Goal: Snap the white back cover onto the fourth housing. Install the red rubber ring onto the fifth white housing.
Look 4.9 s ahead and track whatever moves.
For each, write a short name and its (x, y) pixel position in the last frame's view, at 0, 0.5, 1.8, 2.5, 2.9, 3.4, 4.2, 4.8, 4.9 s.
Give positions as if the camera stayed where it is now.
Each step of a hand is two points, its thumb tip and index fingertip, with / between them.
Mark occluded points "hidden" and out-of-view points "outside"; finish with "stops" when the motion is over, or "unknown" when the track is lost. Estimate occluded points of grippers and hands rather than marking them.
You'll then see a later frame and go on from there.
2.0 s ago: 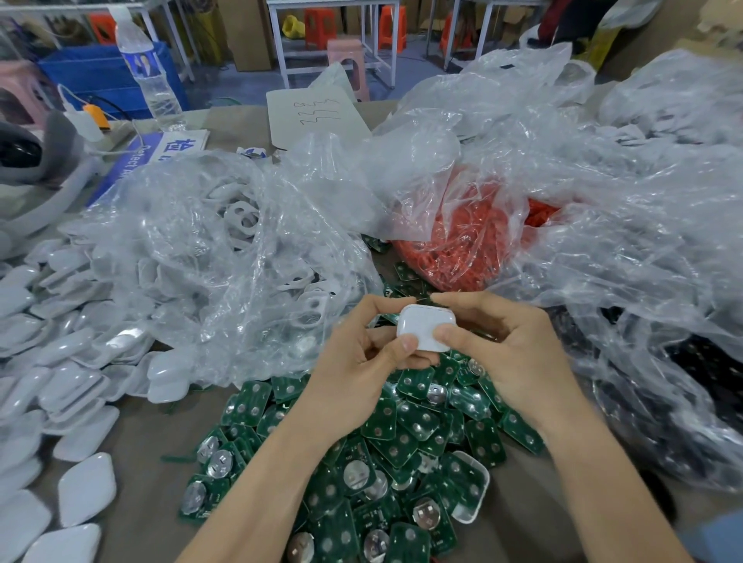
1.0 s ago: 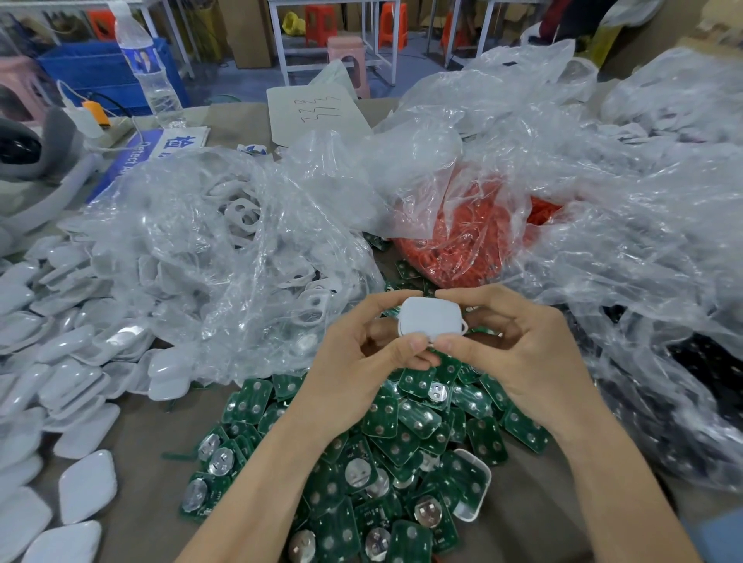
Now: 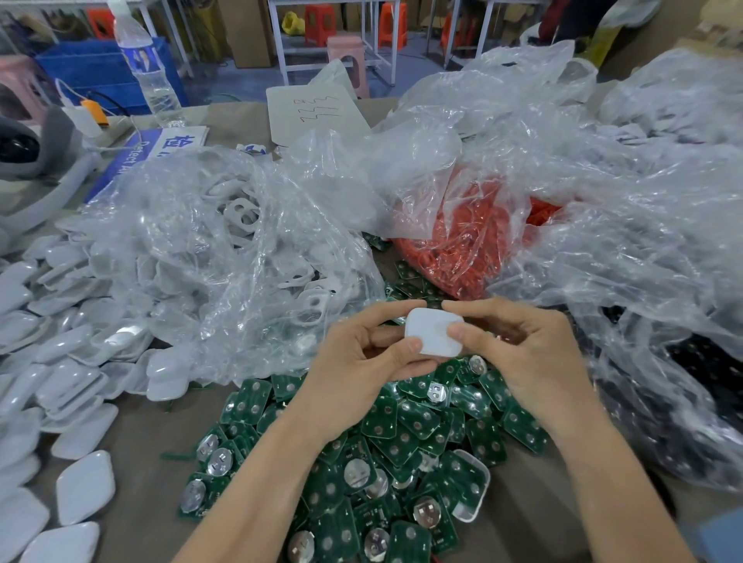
white assembled housing with back cover: (434, 332) (428, 328) (425, 320) (550, 377) (575, 380) (541, 353) (533, 351) stops
white housing shell with two holes: hidden hidden hidden hidden hidden hidden (223, 193) (397, 282) (389, 278)
left hand: (417, 344)/(426, 308) (416, 328)/(425, 309) (410, 325)/(421, 295) (434, 353)/(447, 315) (206, 249)/(202, 218) (251, 279)/(271, 270) (224, 189)/(223, 193) (379, 276)/(393, 263) (363, 269)/(387, 257)
right hand: (445, 330)/(445, 302) (440, 320)/(435, 310) (424, 333)/(425, 316) (552, 390)/(564, 366) (567, 383)/(581, 382) (543, 364)/(546, 357) (603, 232)/(594, 227) (539, 193)/(527, 188) (539, 182)/(532, 173)

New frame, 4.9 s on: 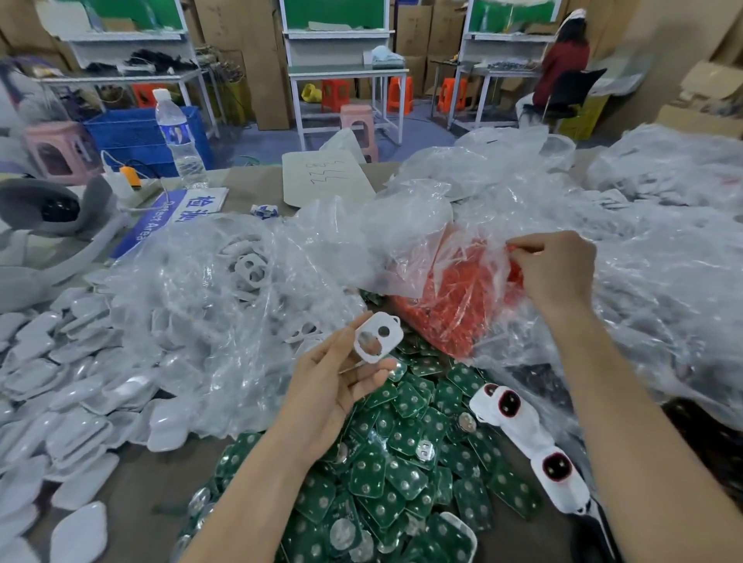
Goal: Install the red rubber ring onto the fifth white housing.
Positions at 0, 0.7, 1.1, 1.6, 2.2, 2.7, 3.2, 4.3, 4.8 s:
white housing shell with two holes: (378, 337) (376, 340) (376, 333) (372, 341) (370, 349) (365, 351) (364, 347) (367, 350) (376, 347)
red rubber ring: hidden (524, 260) (433, 286) (398, 338) (381, 339) (377, 345) (370, 352) stops
left hand: (354, 328)/(377, 316) (363, 344)/(380, 321) (357, 338)/(373, 317) (377, 360)/(371, 319) (345, 333)/(363, 320) (360, 338)/(382, 326) (363, 342)/(380, 312) (366, 341)/(384, 315) (370, 357)/(386, 324)
right hand: (519, 248)/(513, 239) (536, 257)/(528, 249) (427, 296)/(425, 280) (395, 342)/(384, 324) (384, 347)/(373, 324) (380, 360)/(378, 349) (371, 366)/(364, 331) (369, 374)/(365, 345) (355, 373)/(359, 361)

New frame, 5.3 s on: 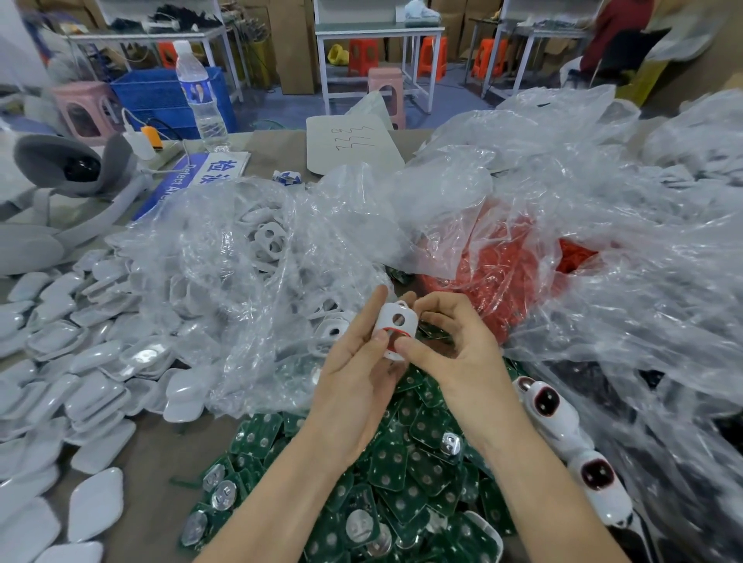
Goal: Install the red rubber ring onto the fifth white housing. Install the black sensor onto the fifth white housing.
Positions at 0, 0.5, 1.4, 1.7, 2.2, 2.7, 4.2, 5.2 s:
white housing shell with two holes: (395, 330) (405, 324) (404, 327) (403, 331) (403, 337) (444, 367) (450, 371) (445, 376)
red rubber ring: (395, 340) (404, 334) (402, 339) (400, 342) (403, 338) (444, 363) (461, 368) (456, 370)
black oval sensor: hidden hidden hidden hidden hidden outside hidden (456, 371)
left hand: (390, 337)/(394, 288) (400, 330)/(400, 292) (406, 348)/(405, 305) (406, 351)/(406, 314) (386, 322)/(408, 299) (434, 355)/(454, 333) (455, 374)/(470, 338) (450, 376)/(464, 349)
right hand: (390, 342)/(410, 310) (415, 339)/(407, 317) (408, 337)/(411, 320) (404, 346)/(407, 326) (512, 345)/(511, 327) (736, 441)/(721, 428) (473, 364)/(469, 341) (453, 383)/(458, 349)

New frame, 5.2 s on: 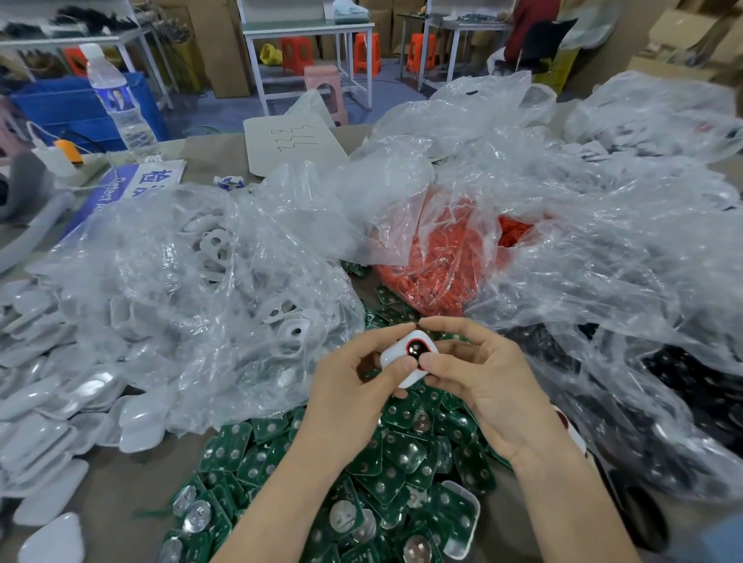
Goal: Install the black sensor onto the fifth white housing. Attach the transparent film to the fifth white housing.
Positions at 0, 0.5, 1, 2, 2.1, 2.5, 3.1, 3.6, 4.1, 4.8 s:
white housing shell with two holes: (409, 358) (409, 356) (412, 354) (402, 371) (392, 370) (365, 350) (369, 353) (367, 350) (357, 350) (337, 336)
red rubber ring: (418, 349) (416, 348) (421, 351) (397, 357) (395, 357) (365, 338) (371, 341) (368, 338) (356, 337) hidden
black oval sensor: (418, 351) (416, 348) (421, 351) (400, 356) (395, 359) (365, 338) (371, 342) (368, 339) (356, 337) (332, 325)
small white button: hidden hidden hidden hidden hidden hidden hidden hidden (536, 144) (363, 319)
left hand: (413, 356)/(423, 328) (415, 361)/(417, 339) (428, 359)/(425, 345) (408, 359)/(426, 325) (395, 358)/(410, 331) (366, 338)/(389, 329) (370, 345)/(390, 332) (368, 343)/(388, 329) (359, 340)/(372, 329) (336, 331)/(348, 307)
right hand: (417, 363)/(417, 329) (414, 354)/(420, 321) (427, 358)/(430, 336) (398, 356)/(382, 347) (429, 298)/(413, 290) (573, 188)/(573, 185) (534, 185)/(526, 181) (537, 190)/(523, 191) (547, 136)/(540, 130) (367, 327)/(355, 312)

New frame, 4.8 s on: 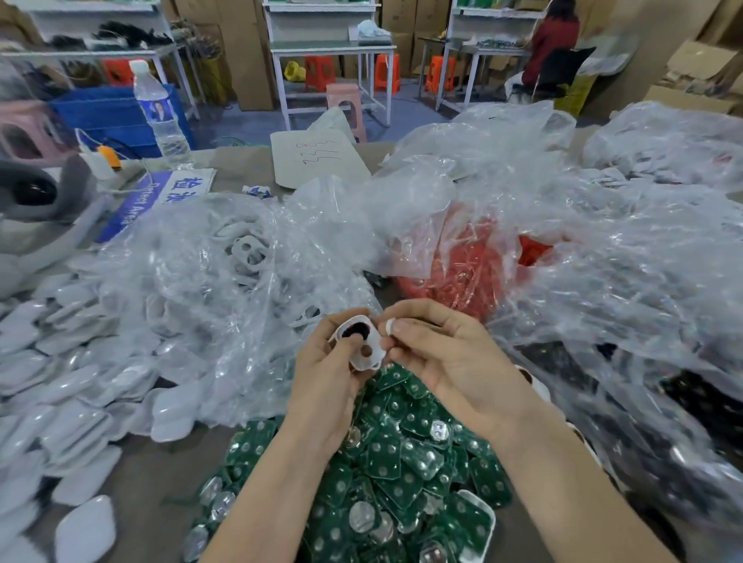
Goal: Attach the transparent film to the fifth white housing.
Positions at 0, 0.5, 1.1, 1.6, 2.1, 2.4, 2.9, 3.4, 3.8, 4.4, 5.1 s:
white housing shell with two holes: (359, 342) (360, 343) (372, 348) (380, 344) (391, 344) (395, 348) (396, 356) (398, 354) (408, 349) (397, 352) (397, 351)
black oval sensor: (355, 332) (354, 334) (363, 342) (369, 341) (381, 341) (386, 343) (386, 352) (387, 352) (398, 349) (387, 356) (387, 356)
small white button: (390, 326) (400, 329) (394, 344) (395, 348) (400, 345) (404, 349) hidden hidden hidden (406, 348) (406, 349)
left hand: (358, 338)/(371, 315) (360, 339)/(368, 318) (371, 343)/(369, 328) (376, 335)/(396, 321) (390, 340)/(410, 323) (388, 343)/(406, 326) (393, 346)/(400, 344) (391, 351)/(396, 351) (419, 379)/(410, 321) (419, 369)/(402, 334) (419, 369)/(405, 334)
right hand: (393, 334)/(383, 320) (400, 337)/(393, 322) (392, 344)/(390, 331) (389, 345)/(390, 339) (395, 345)/(414, 328) (399, 352)/(410, 329) (399, 352)/(392, 343) (399, 353)/(399, 335) (409, 350)/(402, 336) (416, 238)/(401, 227) (403, 221)/(401, 211)

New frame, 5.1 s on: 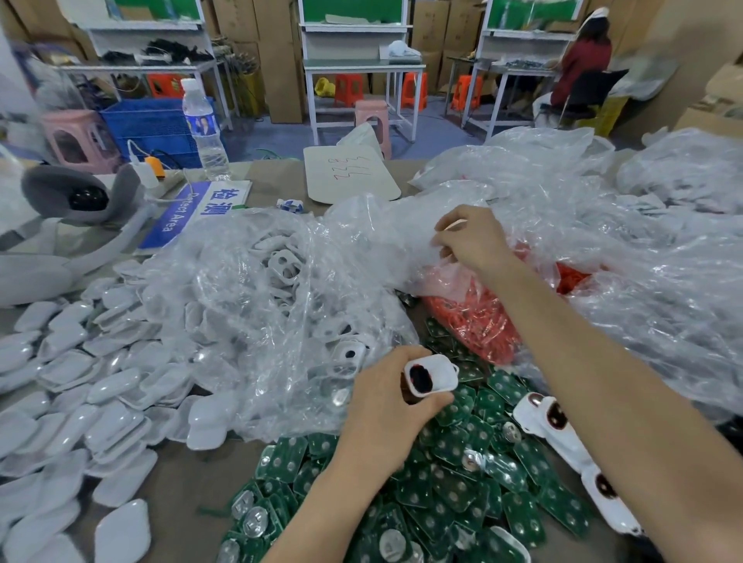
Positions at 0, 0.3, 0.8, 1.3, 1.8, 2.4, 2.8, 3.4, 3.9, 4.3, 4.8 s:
translucent film piece: (439, 240) (453, 291) (453, 346) (454, 365) (433, 374) (430, 377) (450, 347) (483, 337) (449, 354) (430, 368) (427, 371)
right hand: (438, 242)/(437, 233) (462, 291)/(463, 279) (460, 348)/(469, 341) (458, 363)/(459, 349) (441, 364)/(448, 359) (433, 363)/(438, 357) (455, 351)/(448, 327) (465, 358)/(464, 321) (454, 359)/(452, 337) (446, 363)/(443, 353) (443, 360)/(443, 366)

